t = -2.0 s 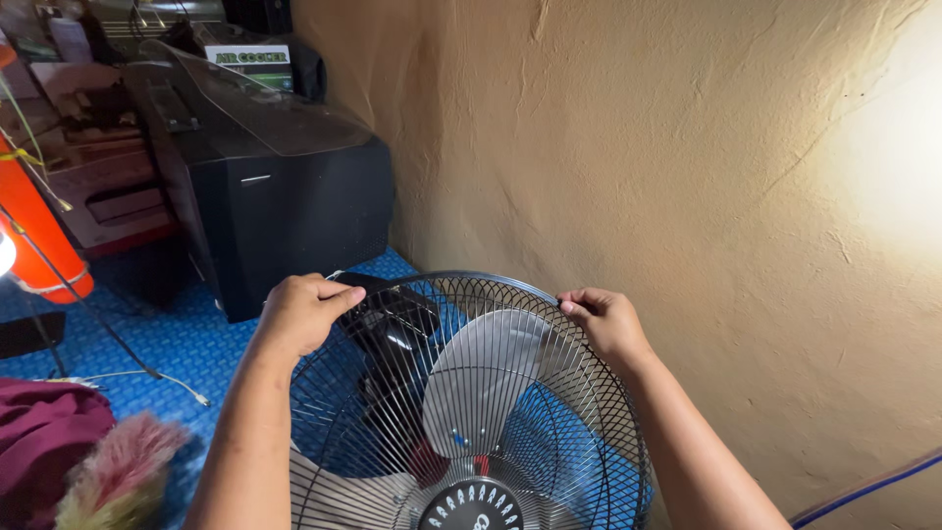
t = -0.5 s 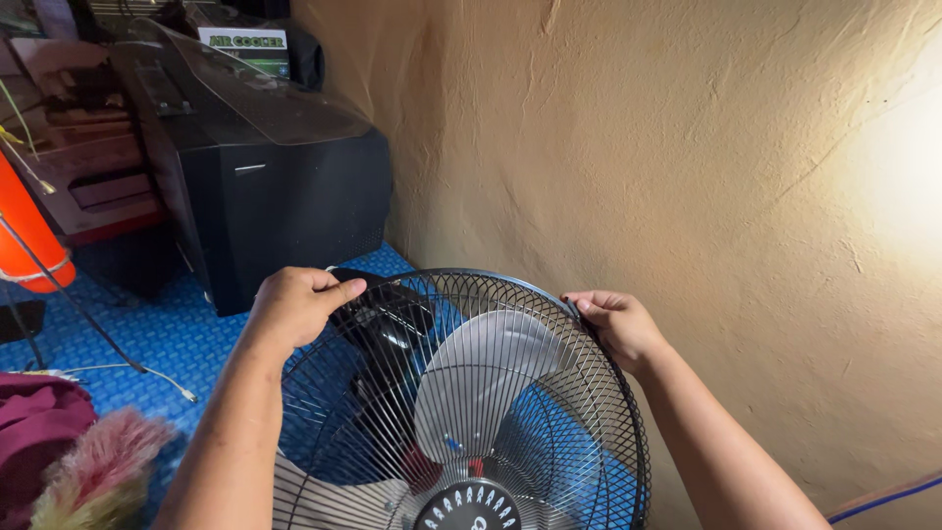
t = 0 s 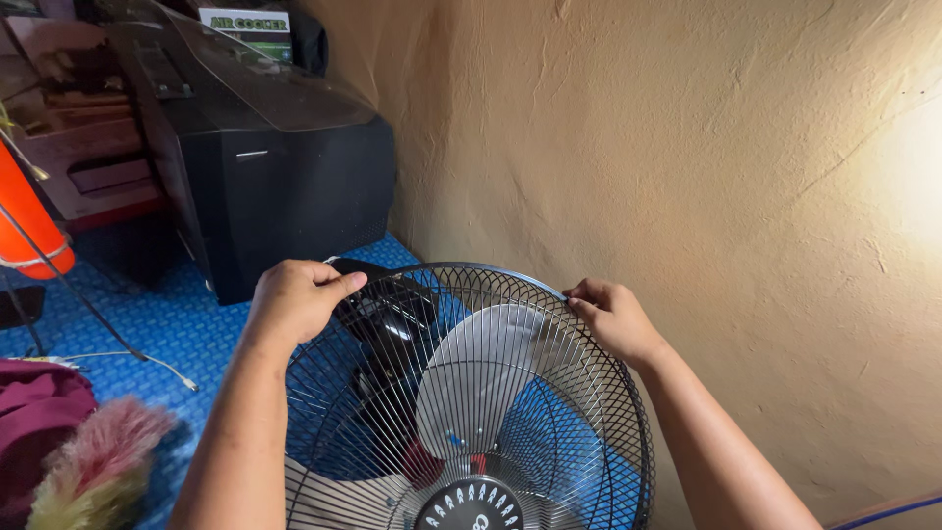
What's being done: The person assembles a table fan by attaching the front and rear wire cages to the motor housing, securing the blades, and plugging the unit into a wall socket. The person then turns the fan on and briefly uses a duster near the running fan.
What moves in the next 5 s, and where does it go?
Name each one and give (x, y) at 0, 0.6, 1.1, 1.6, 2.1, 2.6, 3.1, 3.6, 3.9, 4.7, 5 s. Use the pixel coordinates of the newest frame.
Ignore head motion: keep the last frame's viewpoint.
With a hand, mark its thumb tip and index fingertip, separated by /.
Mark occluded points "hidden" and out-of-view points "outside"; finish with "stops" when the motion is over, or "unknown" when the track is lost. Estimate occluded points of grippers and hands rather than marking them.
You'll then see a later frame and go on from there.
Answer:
black table fan with wire cage: (464, 430) (463, 433) (451, 434) (466, 431) (468, 433) (464, 437) (460, 439) (461, 434) (440, 444) (423, 443) (420, 445)
left hand: (362, 278)/(344, 291) (362, 281)/(342, 287) (304, 318)/(308, 314) (351, 295)/(354, 296) (347, 300)/(351, 297) (397, 395)/(354, 299) (353, 298)/(335, 316) (349, 289)/(344, 294) (330, 311)/(343, 299) (300, 324)/(314, 312) (303, 319)/(313, 311)
right hand: (574, 301)/(567, 301) (583, 289)/(567, 298) (585, 303)/(575, 304) (619, 313)/(607, 317) (620, 317)/(616, 324) (618, 310)/(615, 324) (621, 312)/(615, 324) (613, 302)/(616, 286) (366, 280)/(358, 271) (334, 309)/(343, 298) (337, 300)/(351, 293)

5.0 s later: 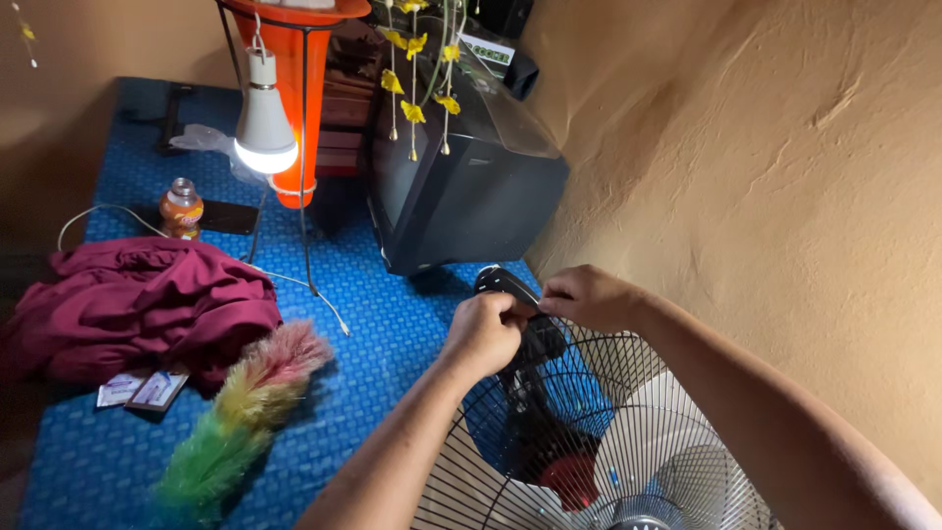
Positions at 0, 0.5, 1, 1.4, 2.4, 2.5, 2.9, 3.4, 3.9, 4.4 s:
black table fan with wire cage: (589, 461) (581, 463) (580, 471) (583, 497) (619, 497) (621, 494) (589, 488) (625, 506) (597, 478) (563, 471)
left hand: (521, 313)/(529, 309) (516, 318)/(527, 312) (486, 344)/(498, 325) (403, 418)/(411, 422) (440, 503)/(434, 501) (442, 494)/(435, 491) (472, 423)/(459, 419) (557, 417)/(543, 394) (540, 421)/(549, 397) (537, 451)/(526, 404)
right hand: (543, 307)/(549, 305) (538, 303)/(552, 306) (534, 349)/(535, 299) (558, 345)/(560, 305) (769, 413)/(777, 413) (782, 440)/(771, 458) (739, 490)/(710, 519) (728, 456)/(723, 461) (569, 412)/(554, 386) (574, 425)/(553, 377)

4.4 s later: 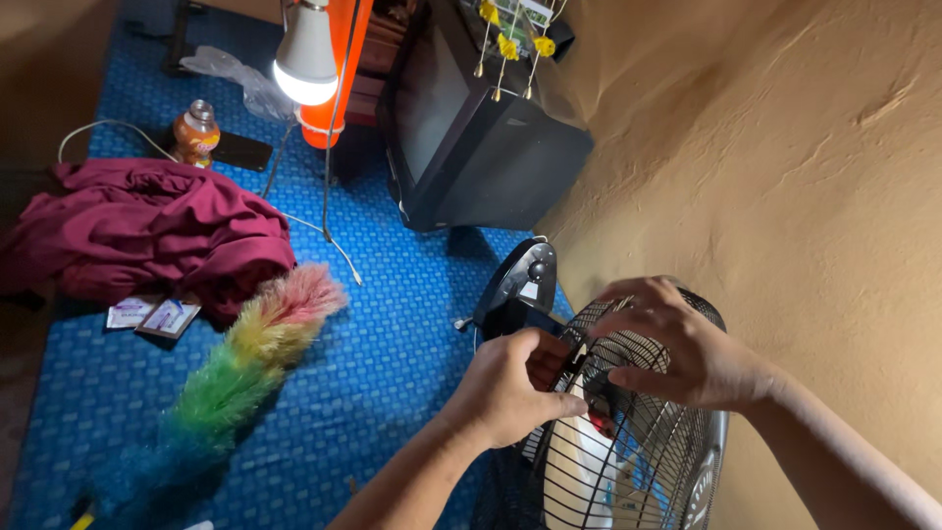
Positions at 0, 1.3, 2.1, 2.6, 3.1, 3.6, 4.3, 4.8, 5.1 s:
black table fan with wire cage: (601, 424) (603, 431) (607, 423) (604, 425) (604, 428) (613, 441) (637, 459) (613, 461) (587, 460)
left hand: (579, 404)/(564, 361) (584, 365)/(582, 357) (595, 380)/(579, 352) (588, 376)/(569, 360) (553, 360)/(553, 350) (534, 373)/(550, 362) (533, 366)/(541, 361) (522, 350)/(524, 318) (538, 337)/(529, 321)
right hand: (615, 383)/(597, 337) (606, 357)/(611, 341) (594, 346)/(606, 330) (584, 346)/(580, 337) (581, 350)/(572, 336) (575, 411)/(570, 333) (590, 425)/(607, 363) (742, 455)/(775, 441) (728, 520)/(678, 521)

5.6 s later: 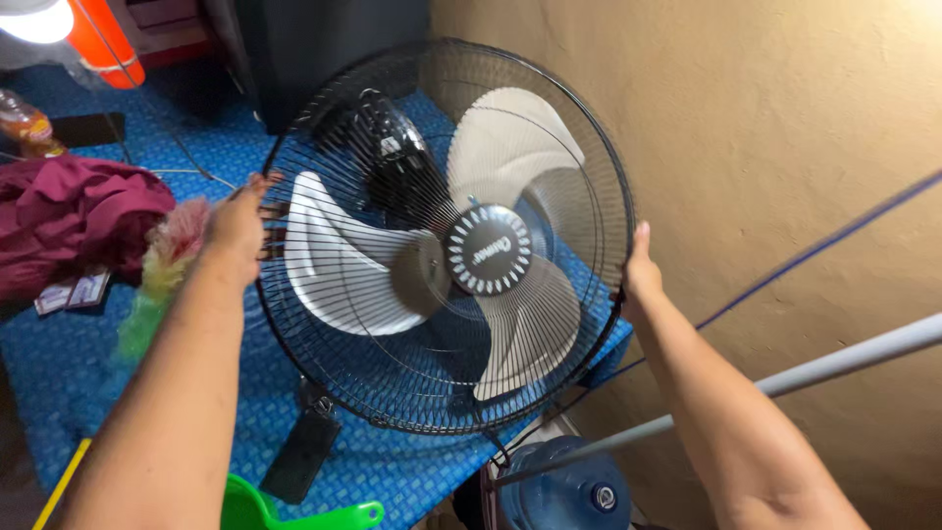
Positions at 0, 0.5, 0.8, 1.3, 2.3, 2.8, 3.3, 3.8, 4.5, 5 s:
black table fan with wire cage: (449, 238) (438, 223) (446, 221) (460, 212) (493, 227) (520, 208) (524, 204) (507, 205) (484, 210) (478, 214)
left hand: (255, 180)/(280, 184) (203, 224)/(232, 221) (268, 256)/(294, 249) (311, 285)/(328, 286) (573, 138)/(570, 71) (651, 175)/(658, 135) (637, 160)/(639, 128) (616, 158)/(618, 117) (592, 171)/(596, 142) (582, 165)/(590, 135)
right hand: (645, 226)/(614, 261) (661, 124)/(639, 146) (664, 74)/(645, 83) (596, 16)/(581, 23) (653, 79)/(617, 87) (675, 182)/(654, 175) (681, 185)/(668, 186) (740, 54)/outside (823, 131)/(901, 63) (565, 259)/(586, 208)

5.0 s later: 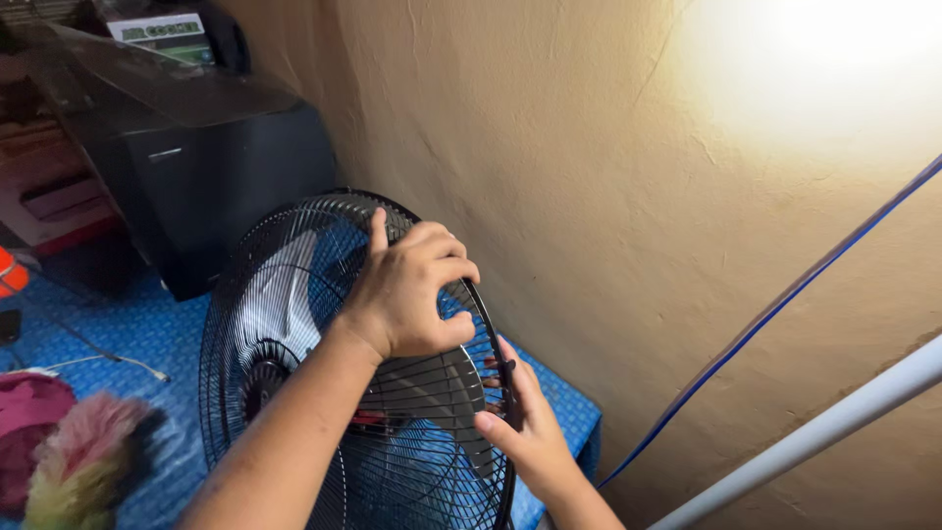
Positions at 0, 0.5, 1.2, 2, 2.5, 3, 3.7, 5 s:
black table fan with wire cage: (368, 395) (282, 387) (167, 380) (96, 400) (106, 408) (198, 385) (220, 421) (184, 403)
left hand: (464, 322)/(467, 288) (274, 306)/(287, 249) (139, 269)/(130, 234) outside outside (207, 400)/(160, 308) outside/(102, 323) outside
right hand: (475, 421)/(494, 344) (375, 370)/(370, 320) (183, 412)/(199, 317) (22, 439)/(53, 330) (95, 445)/(131, 311) (286, 278)/(273, 254) (218, 470)/(282, 355) (216, 457)/(231, 431)

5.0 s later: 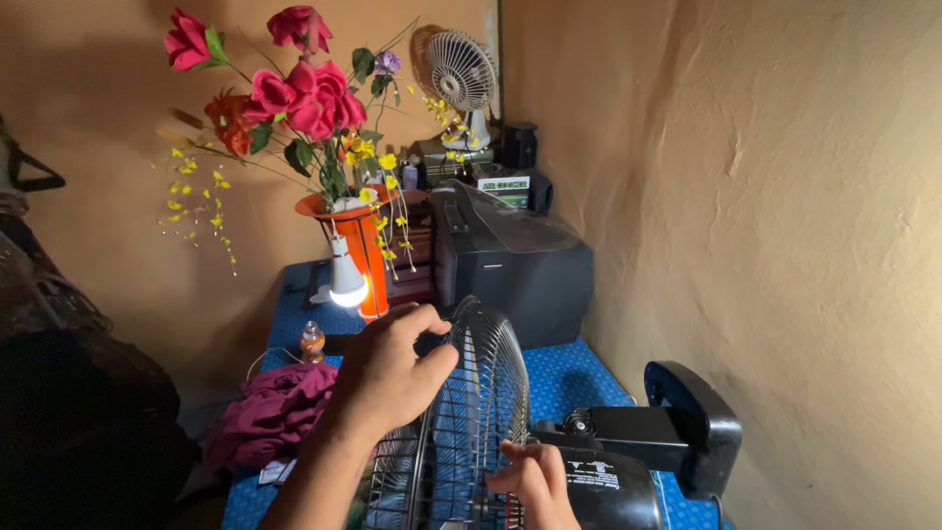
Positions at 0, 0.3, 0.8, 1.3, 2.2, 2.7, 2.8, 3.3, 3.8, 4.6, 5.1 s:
black table fan with wire cage: (500, 449) (489, 444) (496, 461) (505, 465) (542, 447) (557, 419) (559, 424) (539, 444) (528, 450) (537, 449) (520, 500)
left hand: (448, 346)/(441, 327) (419, 358)/(415, 336) (469, 385)/(439, 353) (487, 356)/(446, 318) (468, 386)/(474, 353) (445, 470)/(453, 391) (443, 492)/(449, 408) (415, 469)/(388, 376) (410, 494)/(423, 398) (413, 456)/(462, 450) (407, 456)/(467, 484)
right hand: (491, 502)/(499, 487) (497, 470)/(488, 465) (509, 95)/(502, 173) (429, 208)/(452, 254) (603, 348)/(572, 339) (578, 439)/(571, 362) (584, 462)/(572, 380) (546, 502)/(535, 463) (526, 503)/(513, 472) (532, 482)/(545, 387) (515, 346)/(495, 346)

